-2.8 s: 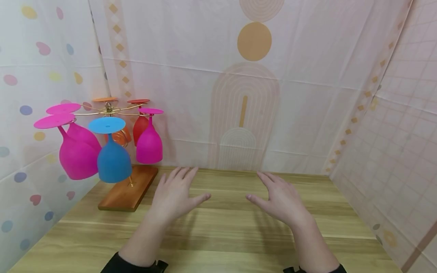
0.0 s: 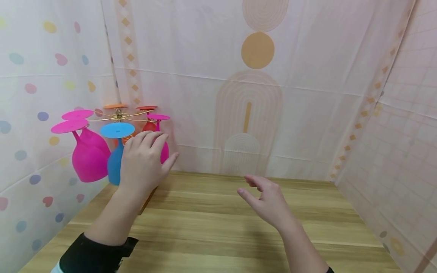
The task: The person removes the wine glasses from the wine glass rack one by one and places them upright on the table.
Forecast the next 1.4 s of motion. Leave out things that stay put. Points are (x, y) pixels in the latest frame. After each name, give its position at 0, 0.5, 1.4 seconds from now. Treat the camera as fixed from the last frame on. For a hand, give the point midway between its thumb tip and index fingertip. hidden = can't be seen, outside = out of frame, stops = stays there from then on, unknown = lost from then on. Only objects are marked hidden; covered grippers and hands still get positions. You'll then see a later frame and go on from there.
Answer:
left hand: (163, 147) (149, 138) (129, 136)
right hand: (230, 182) (224, 184) (214, 189)

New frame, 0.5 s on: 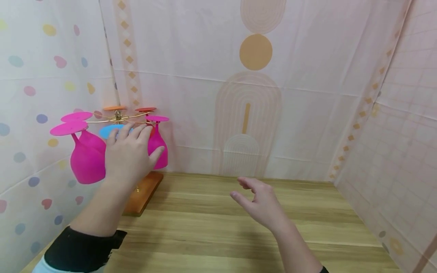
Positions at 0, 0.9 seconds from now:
left hand: (148, 140) (128, 137)
right hand: (224, 185) (213, 190)

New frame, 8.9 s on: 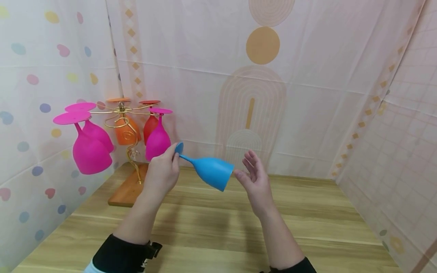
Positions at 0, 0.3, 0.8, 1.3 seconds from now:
left hand: (170, 149) (169, 154) (169, 159) (174, 161)

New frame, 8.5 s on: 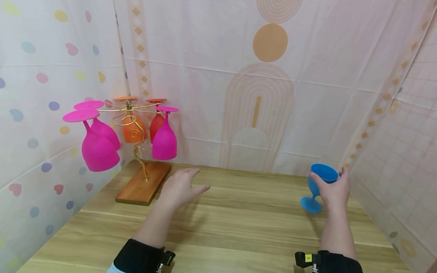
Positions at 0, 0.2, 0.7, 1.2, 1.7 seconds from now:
left hand: (194, 177) (195, 175) (197, 171) (197, 165) (195, 160)
right hand: (318, 168) (319, 167) (315, 160) (297, 157) (280, 160)

